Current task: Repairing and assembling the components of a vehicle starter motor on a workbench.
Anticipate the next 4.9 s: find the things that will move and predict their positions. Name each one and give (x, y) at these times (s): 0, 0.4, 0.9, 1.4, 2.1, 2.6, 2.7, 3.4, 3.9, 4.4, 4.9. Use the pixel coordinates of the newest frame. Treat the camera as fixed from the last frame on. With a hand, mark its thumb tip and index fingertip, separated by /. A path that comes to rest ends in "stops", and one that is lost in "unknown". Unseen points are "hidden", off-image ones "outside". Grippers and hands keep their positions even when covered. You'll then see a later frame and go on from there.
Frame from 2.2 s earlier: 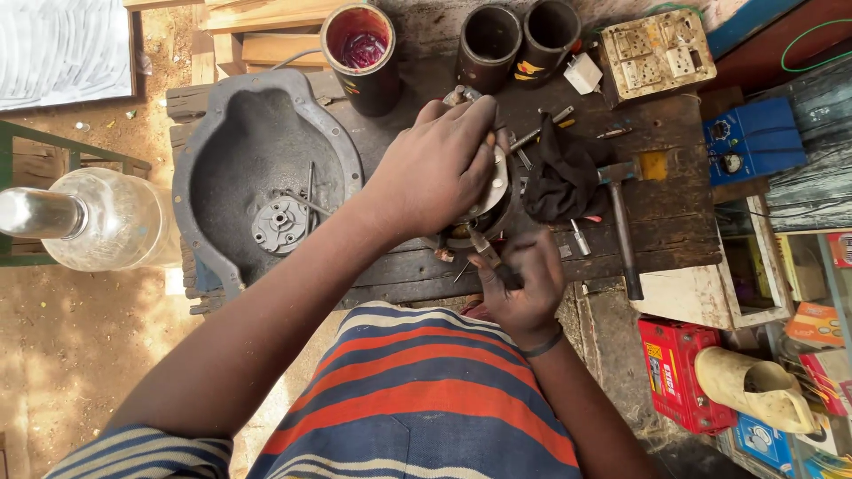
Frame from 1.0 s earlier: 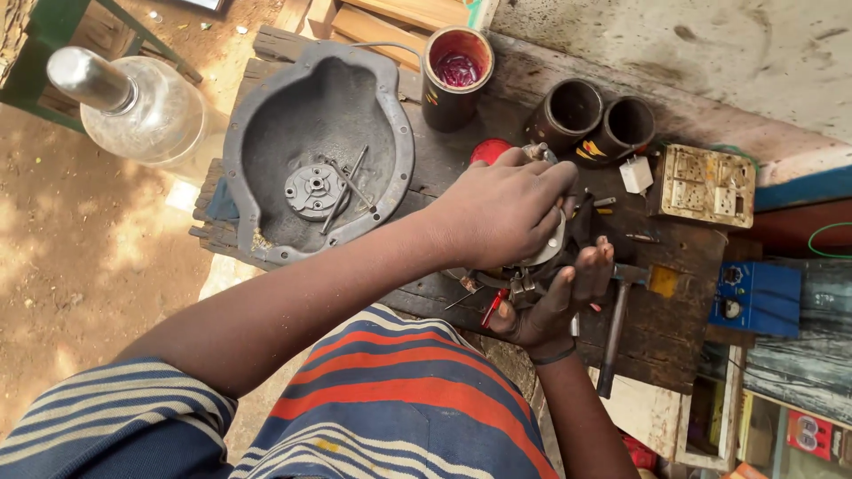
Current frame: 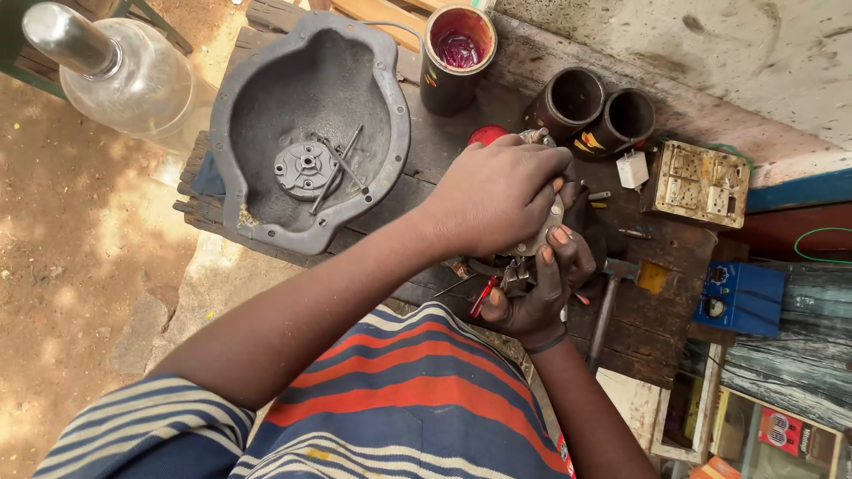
ring-shaped metal brush holder plate: (537, 229) (528, 225) (528, 228) (546, 236) (539, 232) (534, 217) (532, 212) (553, 232) (555, 226) (552, 217) (550, 216)
left hand: (554, 191)/(554, 181) (534, 210)/(557, 191) (536, 236)/(573, 219) (538, 232)/(580, 217) (561, 227)/(584, 218) (533, 186)/(565, 165) (536, 184)/(563, 161) (575, 205)/(595, 216) (547, 194)/(573, 192) (463, 274)/(490, 267) (489, 268)/(484, 245)
right hand: (490, 293)/(541, 247) (493, 296)/(541, 251) (499, 301)/(553, 254) (505, 303)/(566, 261) (504, 300)/(558, 254) (500, 294)/(549, 250) (500, 295)/(546, 251) (495, 300)/(557, 269) (497, 303)/(559, 268) (489, 298)/(547, 257) (482, 298)/(548, 259)

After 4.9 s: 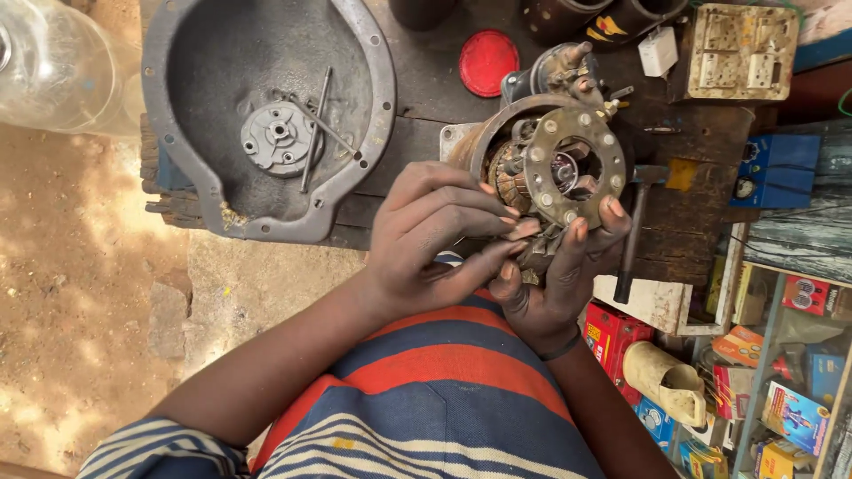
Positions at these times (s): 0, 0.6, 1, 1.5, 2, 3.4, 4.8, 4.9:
ring-shaped metal brush holder plate: (575, 166) (572, 164) (567, 161) (568, 156) (569, 158) (567, 151) (578, 135) (575, 137)
left hand: (510, 248)/(502, 226) (501, 249)/(505, 219) (484, 231)/(487, 201) (500, 240)/(521, 218) (506, 234)/(507, 224) (521, 244)/(517, 213) (502, 207)/(499, 190) (499, 209)/(509, 190)
right hand: (502, 271)/(579, 223) (495, 275)/(576, 216) (496, 272)/(573, 212) (503, 269)/(574, 213) (500, 269)/(565, 214) (503, 263)/(577, 208) (506, 254)/(595, 187) (505, 255)/(595, 186)

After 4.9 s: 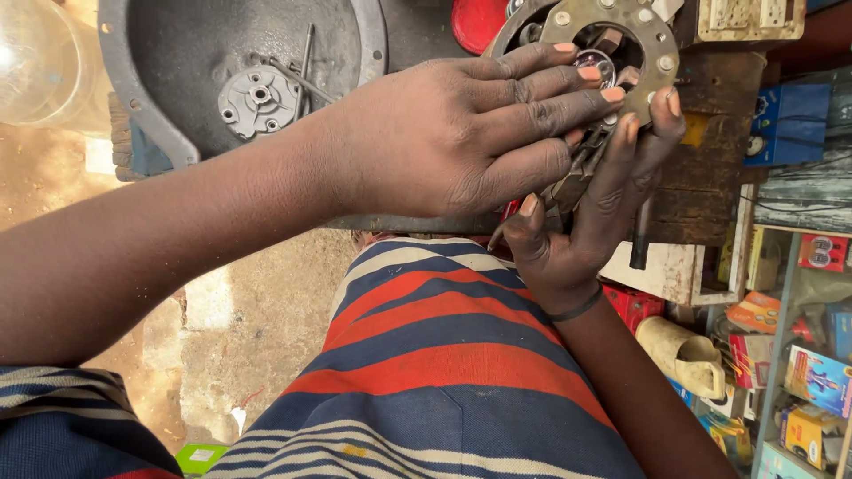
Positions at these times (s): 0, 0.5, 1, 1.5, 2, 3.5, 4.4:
ring-shaped metal brush holder plate: (607, 61) (603, 63) (606, 63) (617, 66) (630, 79) (625, 91) (639, 92)
long-nose pliers: (564, 194) (557, 197) (557, 195) (555, 195) (525, 200) (527, 209) (510, 201)
left hand: (519, 160)/(529, 136) (531, 177)/(551, 149) (548, 176)/(634, 106) (549, 175)/(622, 117) (554, 174)/(632, 118) (551, 186)/(625, 129) (547, 179)/(627, 138)
right hand: (527, 215)/(632, 121) (521, 210)/(617, 123) (518, 210)/(613, 137) (526, 216)/(612, 170) (509, 212)/(491, 212) (512, 221)/(515, 224) (497, 214)/(505, 219)

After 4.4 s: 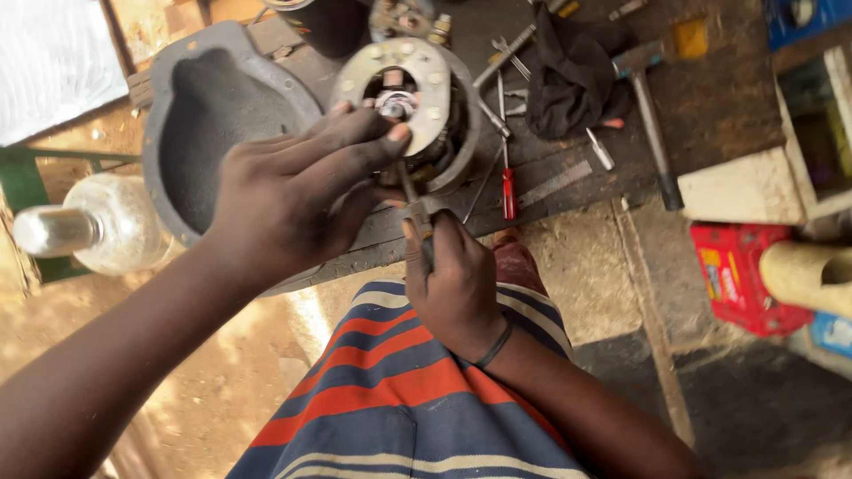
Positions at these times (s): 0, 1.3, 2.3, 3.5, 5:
left hand: (387, 191)/(403, 136) (384, 199)/(379, 199) (402, 174)/(373, 180) (393, 179)/(374, 172) (399, 157)/(396, 123)
right hand: (407, 231)/(424, 232) (408, 235)/(430, 228) (413, 229)/(437, 218) (412, 236)/(434, 220) (410, 227)/(423, 224)

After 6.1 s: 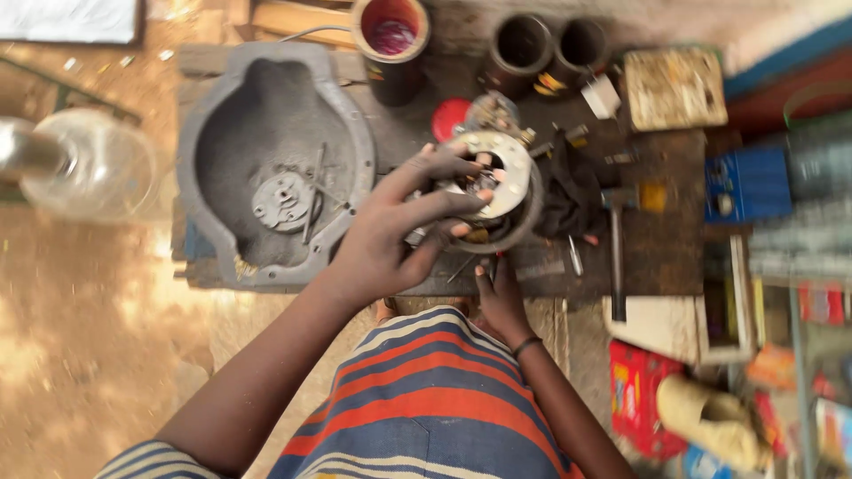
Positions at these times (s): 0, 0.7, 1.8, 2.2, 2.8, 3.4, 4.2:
ring-shaped metal brush holder plate: (489, 173) (443, 159) (449, 178) (447, 176) (429, 165) (439, 169) (429, 149)
left hand: (455, 225)/(484, 196) (453, 225)/(449, 179) (447, 222)/(438, 178) (442, 226)/(430, 182) (409, 175)/(382, 122) (429, 170)/(402, 136) (417, 148)/(402, 110)
right hand: (483, 270)/(490, 266) (474, 192)/(467, 139) (481, 218)/(465, 180) (480, 221)/(467, 186) (446, 143)/(430, 104) (436, 152)/(406, 121) (454, 142)/(426, 111)

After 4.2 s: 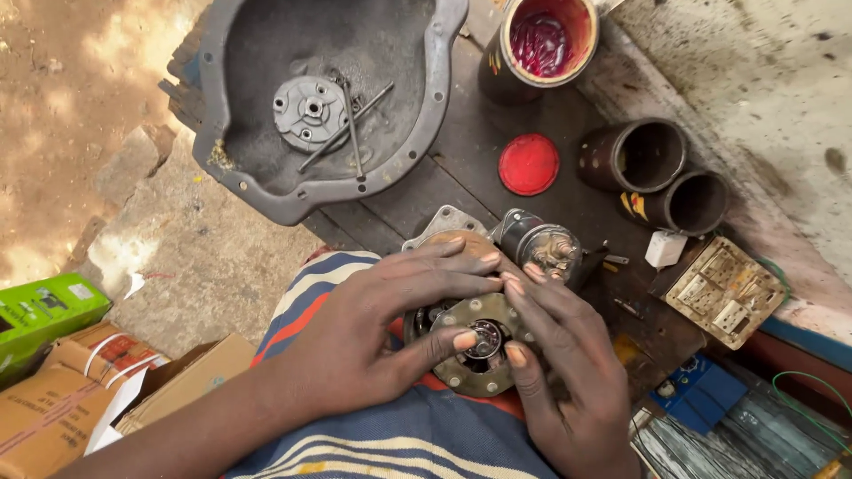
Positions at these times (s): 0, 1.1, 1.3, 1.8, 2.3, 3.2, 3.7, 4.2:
ring-shaped metal brush holder plate: (482, 343) (493, 342) (495, 340) (494, 353) (500, 379) (488, 417) (489, 403) (494, 390)
thin metal rod: hidden hidden hidden hidden hidden (423, 307) (493, 338) outside
left hand: (471, 342)/(492, 281) (484, 339)/(491, 276) (480, 335)/(490, 272) (464, 354)/(544, 277) (501, 452)/(560, 344) (485, 464)/(540, 377) (482, 443)/(539, 377) (488, 450)/(542, 370)
right hand: (510, 338)/(513, 284) (506, 324)/(511, 279) (510, 322)/(511, 276) (518, 336)/(525, 305) (556, 346)/(563, 349) (454, 309)/(464, 295) (511, 353)/(514, 344) outside/(636, 475)

